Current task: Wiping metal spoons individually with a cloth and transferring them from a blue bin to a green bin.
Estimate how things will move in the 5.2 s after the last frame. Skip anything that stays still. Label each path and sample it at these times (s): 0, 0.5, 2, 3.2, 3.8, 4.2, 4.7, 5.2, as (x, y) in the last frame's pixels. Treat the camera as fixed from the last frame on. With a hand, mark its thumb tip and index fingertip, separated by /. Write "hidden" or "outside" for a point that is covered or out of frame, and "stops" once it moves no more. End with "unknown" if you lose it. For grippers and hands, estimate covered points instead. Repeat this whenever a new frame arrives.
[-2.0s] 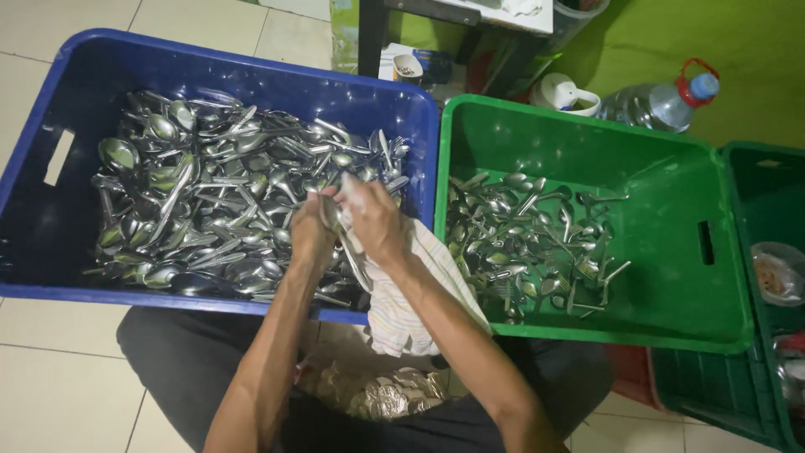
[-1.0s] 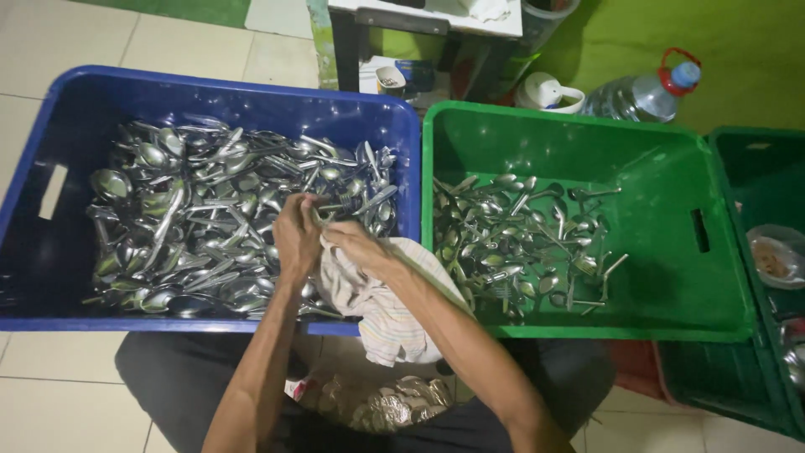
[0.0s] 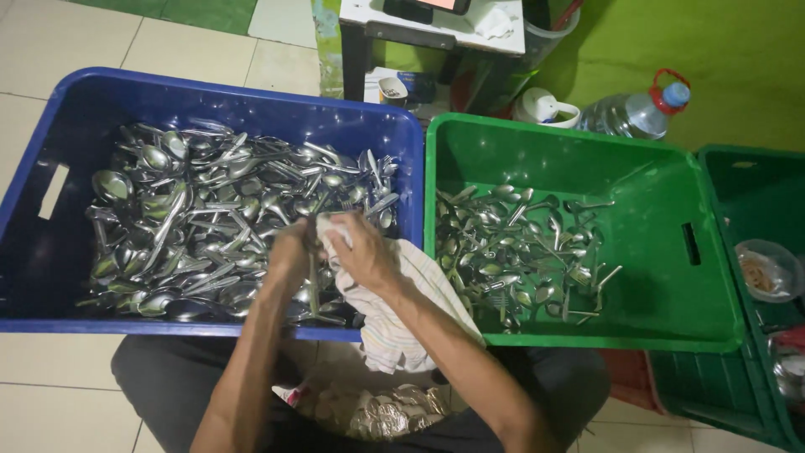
metal spoon: (312, 271) (326, 256) (272, 197) hidden hidden hidden hidden hidden
metal spoon: hidden hidden hidden hidden hidden hidden (297, 202) (333, 225)
left hand: (310, 218)/(320, 233) (326, 223)/(339, 228) (225, 165)/(233, 165) (236, 172)/(237, 164) (256, 184)/(260, 192) (285, 178)/(282, 179) (305, 206)/(295, 213) (322, 220)/(326, 230)
right hand: (331, 235)/(331, 220) (350, 208)/(350, 201) (315, 287)/(321, 247) (359, 209)/(374, 198) (356, 208)/(355, 207) (352, 212)/(352, 209) (362, 206)/(358, 202) (345, 204)/(348, 201)

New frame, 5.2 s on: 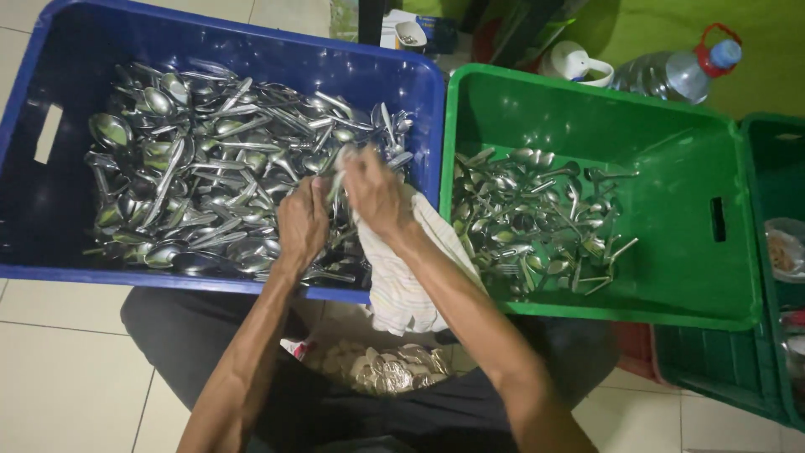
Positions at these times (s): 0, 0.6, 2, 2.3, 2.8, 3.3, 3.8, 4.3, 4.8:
white striped cloth: (405, 262) (402, 257) (405, 262) (407, 262) (400, 253) (394, 243) (398, 269) (396, 271) (404, 267)
metal spoon: (332, 186) (330, 179) (331, 204) (341, 194) (338, 187) (339, 189) (338, 194) (339, 214) (337, 198)
left hand: (320, 181)/(324, 191) (313, 175)/(318, 191) (326, 188)/(334, 194) (334, 183)/(340, 191) (336, 196)/(340, 203) (318, 192)/(325, 193) (327, 173)/(322, 158) (337, 173)/(350, 181) (329, 181)/(332, 165)
right hand: (345, 164)/(349, 161) (348, 152)/(352, 152) (330, 189)/(322, 174) (347, 163)/(347, 154) (347, 161)/(341, 152) (374, 135)/(372, 139) (342, 197)/(340, 188) (344, 191)/(348, 182) (348, 178)/(329, 160)

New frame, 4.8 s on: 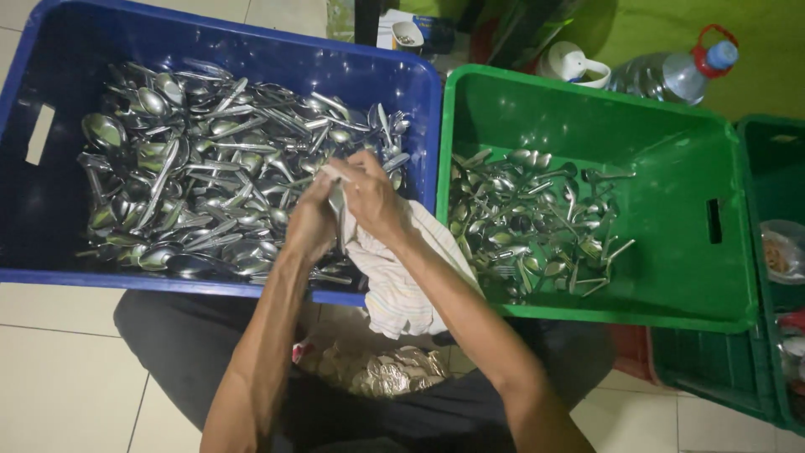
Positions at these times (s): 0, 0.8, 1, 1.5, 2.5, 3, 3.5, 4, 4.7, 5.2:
metal spoon: (336, 199) (326, 204) (341, 196) (339, 205) (317, 192) (297, 183) (334, 209) hidden hidden hidden
left hand: (327, 182)/(331, 166) (324, 180)/(338, 173) (343, 182)/(353, 182) (325, 184)/(339, 184) (309, 171)/(316, 184) (273, 159)/(306, 161) (330, 187)/(343, 192) (389, 130)/(374, 113) (392, 153)/(388, 166) (317, 180)/(311, 180)
right hand: (346, 179)/(327, 161) (330, 193)/(315, 185) (351, 177)/(343, 166) (355, 170)/(353, 168) (339, 191)/(322, 176) (344, 193)/(335, 178) (343, 198)/(338, 196) (339, 238)/(348, 238) (344, 235)/(351, 228) (340, 252)/(340, 248)

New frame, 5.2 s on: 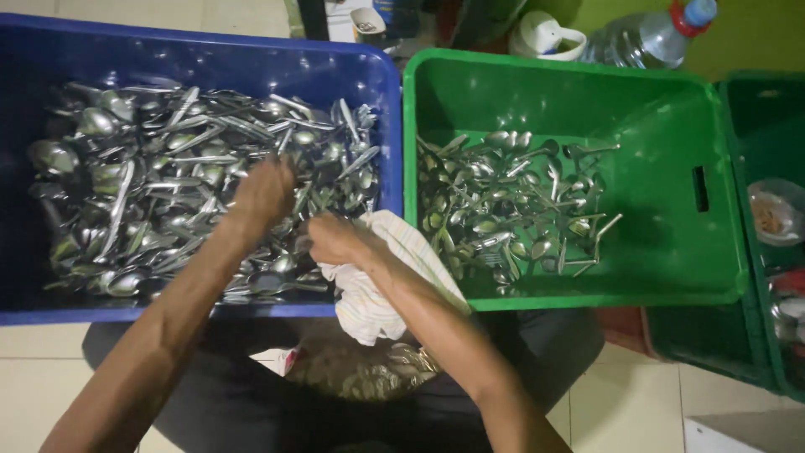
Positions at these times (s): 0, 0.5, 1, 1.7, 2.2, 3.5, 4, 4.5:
white striped cloth: (384, 279) (371, 253) (377, 260) (365, 252) (370, 262) (366, 258) (376, 268) (355, 256)
metal spoon: (284, 164) (269, 172) (294, 196) (278, 170) (290, 199) (297, 199) (277, 171) (280, 195)
left hand: (286, 181)/(281, 182) (267, 208)/(284, 227) (284, 210)/(298, 235) (276, 208)/(286, 216) (290, 215)/(297, 228) (257, 175)/(261, 184) (246, 139)/(281, 130) (225, 129)/(273, 136)
right hand: (317, 253)/(318, 250) (340, 161)/(346, 142) (311, 178)/(305, 169) (332, 147)/(325, 128) (300, 179)/(283, 169) (310, 169)/(325, 182) (280, 200)/(273, 193) (300, 160)/(295, 169)

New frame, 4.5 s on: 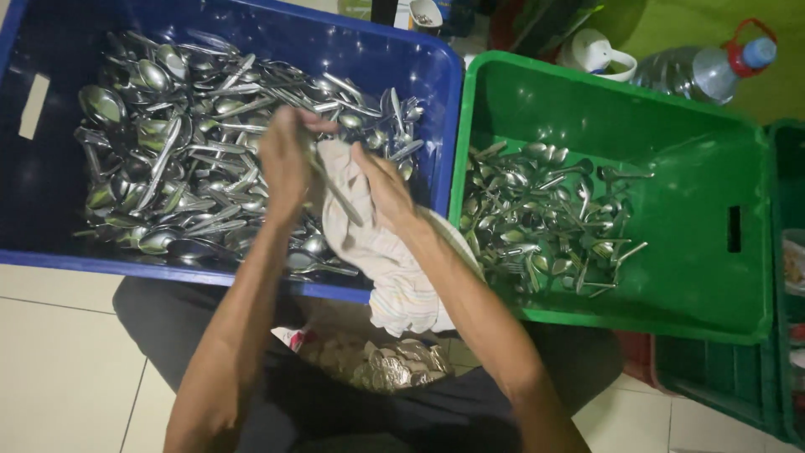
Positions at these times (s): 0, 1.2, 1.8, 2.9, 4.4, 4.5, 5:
white striped cloth: (390, 249) (410, 277) (396, 256) (399, 251) (397, 272) (393, 268) (409, 268)
metal spoon: (330, 180) (318, 133) (307, 155) (347, 178) (331, 175) (310, 170) (306, 166)
left hand: (288, 108)/(329, 120) (345, 158)/(354, 159) (307, 175)/(323, 177) (339, 202)/(346, 199) (312, 144)/(335, 164) (278, 133)/(306, 150) (307, 125)/(284, 132)
right hand: (350, 147)/(340, 156) (352, 161)/(347, 162) (366, 156)/(363, 136) (373, 144)/(364, 132) (332, 190)/(327, 171) (325, 200)/(327, 192) (325, 206)/(335, 198)

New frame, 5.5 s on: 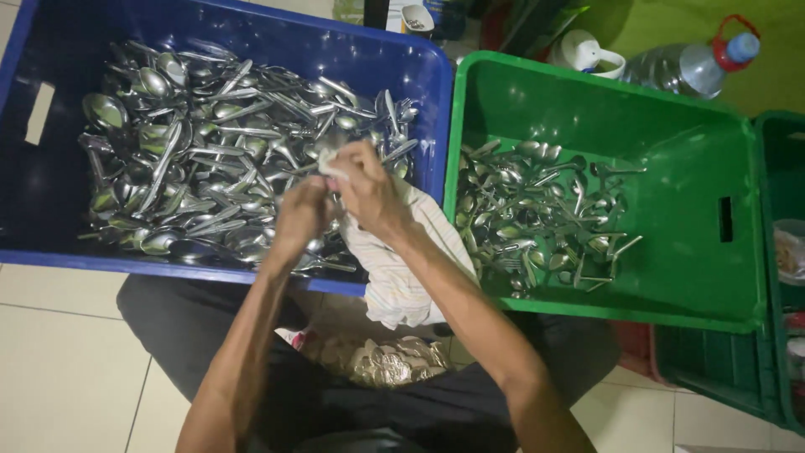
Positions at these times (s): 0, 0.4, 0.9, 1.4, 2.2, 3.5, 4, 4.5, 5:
white striped cloth: (405, 255) (405, 262) (405, 266) (410, 270) (390, 246) (396, 243) (400, 256) (398, 255) (392, 246)
metal spoon: (327, 174) (329, 205) (432, 179) hidden hidden hidden hidden hidden hidden
metal spoon: hidden hidden hidden hidden (294, 181) (343, 171) (342, 174) (338, 186) (347, 175)
left hand: (318, 179)/(336, 195) (327, 215)/(330, 207) (417, 142)/(418, 125) (398, 136)/(399, 139) (289, 203)/(282, 184) (315, 196)/(333, 206) (326, 200)/(334, 213) (331, 203)/(333, 214) (332, 206)/(340, 213)
right hand: (336, 171)/(330, 165) (328, 189)/(325, 188) (344, 212)/(340, 209) (336, 225)/(347, 215) (373, 172)/(378, 156) (390, 135)/(386, 122) (363, 147)/(354, 134) (353, 155)/(345, 149) (360, 147)/(363, 142)

